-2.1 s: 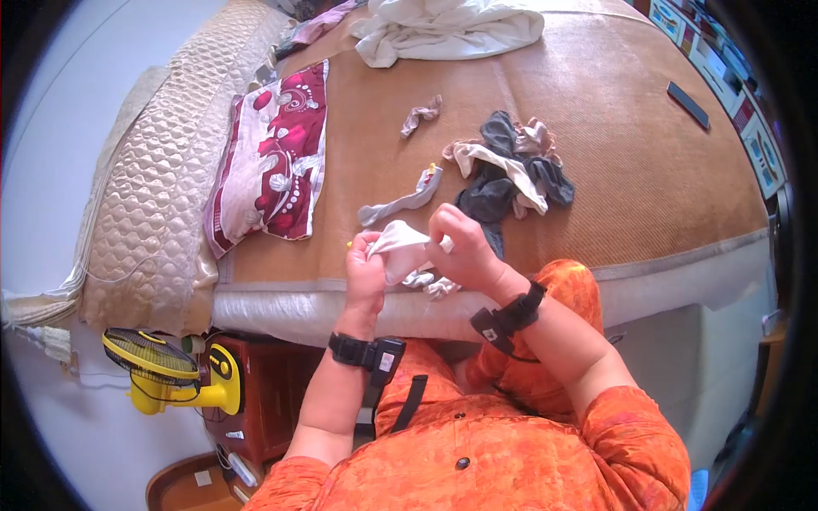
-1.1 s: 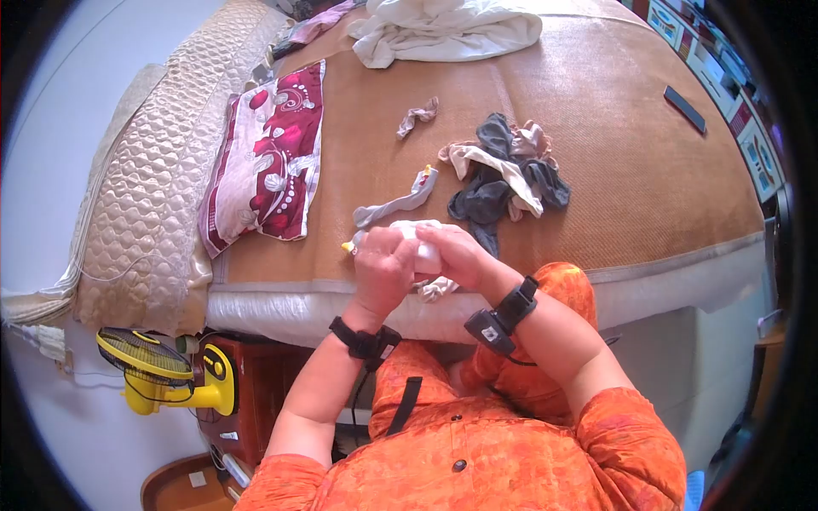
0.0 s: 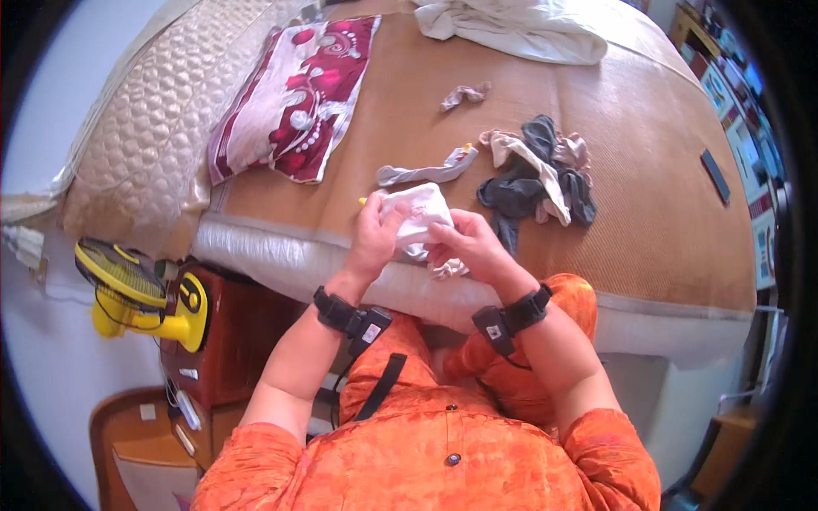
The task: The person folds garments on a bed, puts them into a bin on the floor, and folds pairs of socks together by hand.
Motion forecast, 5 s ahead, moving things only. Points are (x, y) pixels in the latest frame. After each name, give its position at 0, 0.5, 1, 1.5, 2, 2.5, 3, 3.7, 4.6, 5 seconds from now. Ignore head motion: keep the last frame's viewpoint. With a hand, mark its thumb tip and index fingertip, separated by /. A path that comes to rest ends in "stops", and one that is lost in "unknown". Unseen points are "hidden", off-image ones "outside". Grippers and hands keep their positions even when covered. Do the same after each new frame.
folded white sock bundle: (417, 212) (292, 307) (298, 431) (302, 403) (302, 403) hidden hidden hidden hidden hidden
light gray sock with red and yellow cuff: (388, 222) (388, 222) (388, 222) (388, 222) (388, 222) (388, 222) (405, 229) (442, 266) (416, 307) (420, 296)
light gray sock with red and yellow cuff: (428, 172) (428, 172) (428, 172) (428, 172) (428, 172) (428, 172) (428, 172) (424, 221) (414, 235) (401, 240)
left hand: (405, 202)/(404, 206) (282, 312)/(282, 308) (304, 436)/(306, 436) (316, 420)/(318, 418) (317, 406)/(319, 400) (284, 316)/(286, 311) (375, 211)/(385, 201) (412, 271)/(429, 261) (392, 319)/(394, 301) (393, 262)/(383, 241)
right hand: (433, 225)/(428, 232) (441, 231)/(439, 221) (471, 218)/(467, 211) (478, 220)/(475, 212) (462, 233)/(461, 223) (472, 204)/(467, 199) (459, 229)/(451, 220) (458, 198)/(431, 211) (425, 256)/(424, 249) (414, 273)/(410, 263)

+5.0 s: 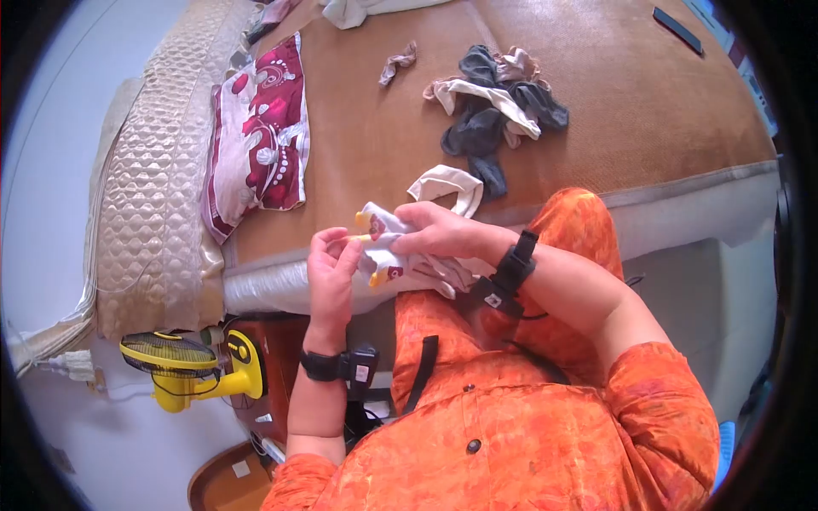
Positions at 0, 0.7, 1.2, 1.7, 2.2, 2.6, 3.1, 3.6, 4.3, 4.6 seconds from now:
light gray sock with red and yellow cuff: (406, 268) (384, 256) (401, 262) (404, 261) (405, 260) (386, 264) (368, 207) (397, 204) (394, 213) (384, 217)
light gray sock with red and yellow cuff: (381, 222) (386, 219) (400, 219) (399, 217) (394, 226) (373, 234) (361, 194) (340, 198) stops
left hand: (367, 246)/(353, 231) (356, 252)/(346, 252) (390, 257)/(379, 252) (380, 263)/(371, 251) (381, 254)/(372, 225) (334, 244)/(336, 233) (309, 217)/(309, 214) (319, 218)/(305, 216) (375, 206)/(377, 207) (350, 211)/(351, 213)
right hand: (393, 249)/(390, 241) (392, 251)/(374, 232) (396, 247)/(381, 235) (391, 231)/(382, 236) (395, 232)/(387, 243) (411, 257)/(402, 258) (417, 195)/(415, 187) (431, 186)/(425, 176) (407, 204)/(403, 196) (415, 182)/(410, 176)

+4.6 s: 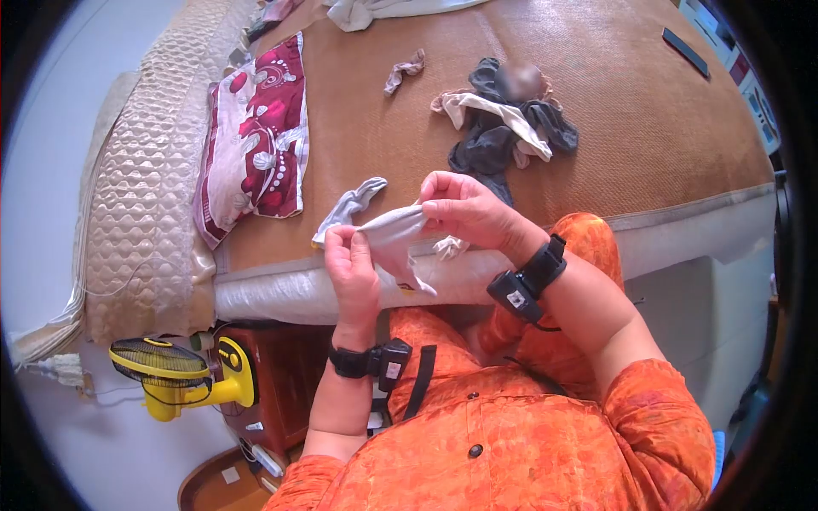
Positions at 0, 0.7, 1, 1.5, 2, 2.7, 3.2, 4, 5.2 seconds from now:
light gray sock with red and yellow cuff: (394, 239) (402, 233) (413, 235) (404, 234) (414, 234) (420, 240) (401, 241) (410, 228) (393, 217)
left hand: (358, 230)/(359, 232) (389, 221)/(389, 219) (400, 222)/(403, 223) (368, 221)/(381, 218) (385, 213)/(396, 217) (396, 207)/(402, 210) (385, 230)/(398, 218) (387, 227)/(397, 226) (368, 222)/(369, 224)
right hand: (430, 204)/(424, 197) (417, 231)/(404, 227) (417, 228)/(412, 229) (432, 212)/(430, 211) (422, 209)/(424, 212) (420, 214)/(417, 214) (430, 182)/(425, 187) (426, 200)/(429, 204) (415, 219)/(422, 220)

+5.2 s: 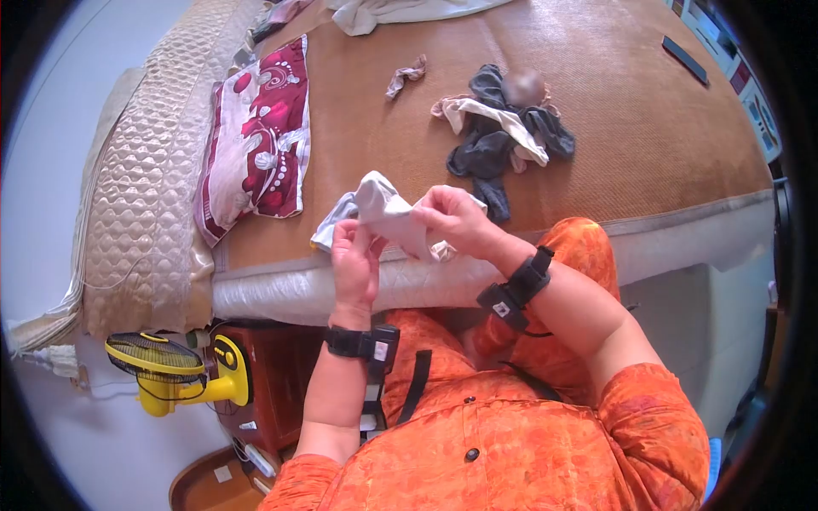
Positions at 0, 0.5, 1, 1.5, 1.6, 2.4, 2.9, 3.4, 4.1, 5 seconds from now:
light gray sock with red and yellow cuff: (391, 217) (391, 231) (404, 237) (406, 245) (409, 245) (421, 223) (417, 233) (408, 240) (415, 245) (415, 245)
left hand: (367, 222)/(368, 224) (367, 220)/(369, 209) (388, 223)/(387, 216) (373, 243)/(386, 240) (377, 233)/(394, 234) (428, 252)/(424, 230) (412, 221)/(411, 222) (394, 231)/(390, 231) (377, 225)/(396, 222) (416, 291)/(424, 278)
right hand: (412, 220)/(420, 221) (416, 237)/(418, 227) (409, 237)/(414, 218) (427, 223)/(436, 220) (424, 222)/(433, 219) (431, 186)/(419, 193) (424, 216)/(429, 209) (426, 231)/(423, 219) (427, 228)/(418, 227) (444, 175)/(446, 180)

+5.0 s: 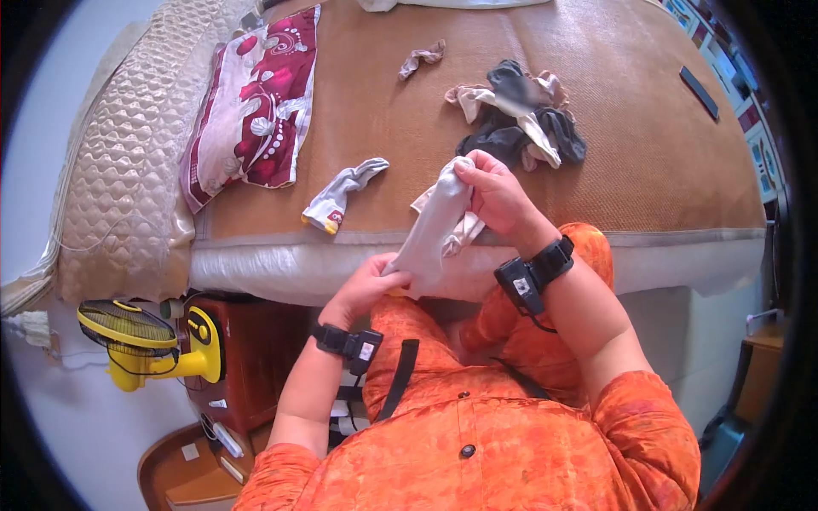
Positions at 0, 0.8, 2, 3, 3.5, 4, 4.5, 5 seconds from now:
light gray sock with red and yellow cuff: (432, 230) (392, 223) (394, 203) (402, 202) stops
light gray sock with red and yellow cuff: (341, 192) (341, 192) (341, 192) (345, 188) (454, 187) (442, 204) (430, 197) (434, 207)
cream sock: (465, 230) (465, 230) (465, 230) (464, 181) (509, 174) stops
left hand: (414, 279)/(423, 266) (355, 245)/(357, 239) (357, 224)/(354, 218) (316, 211)/(309, 197) (429, 263)/(437, 253) (436, 224)/(429, 223) (416, 215)/(414, 212) (415, 219)/(411, 229)
right hand: (460, 162)/(461, 167) (456, 153)/(458, 163) (455, 164)/(460, 141) (473, 165)/(465, 152) (428, 194)/(411, 188) (443, 174)/(428, 191) (431, 208)/(422, 202) (444, 166)/(434, 167)

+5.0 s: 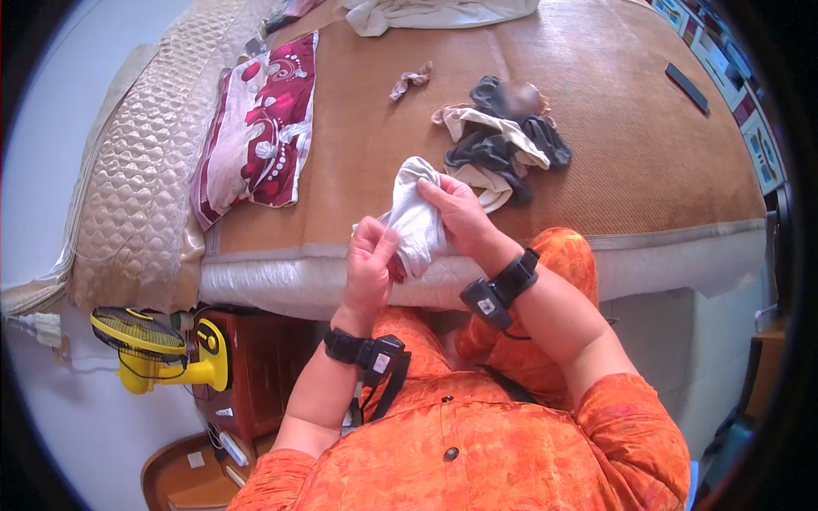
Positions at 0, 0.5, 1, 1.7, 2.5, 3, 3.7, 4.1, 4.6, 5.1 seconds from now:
light gray sock with red and yellow cuff: (415, 220) (411, 223) (406, 231) (412, 244) (395, 242) (397, 233) (410, 231) (397, 242) (406, 219) (407, 216)
left hand: (393, 230)/(390, 239) (380, 226)/(376, 229) (397, 223)/(391, 212) (387, 229)/(380, 232) (375, 216)/(362, 222) (340, 214)/(338, 201) (389, 224)/(387, 229) (360, 206)/(362, 212) (375, 213)/(374, 221) (379, 210)/(383, 215)
right hand: (420, 181)/(413, 183) (438, 172)/(432, 171) (410, 206)/(398, 213) (417, 202)/(410, 219) (408, 279)/(406, 271) (407, 246)/(388, 242) (406, 208)/(404, 213) (396, 225)/(391, 231) (418, 206)/(406, 194) (401, 232)/(394, 224)

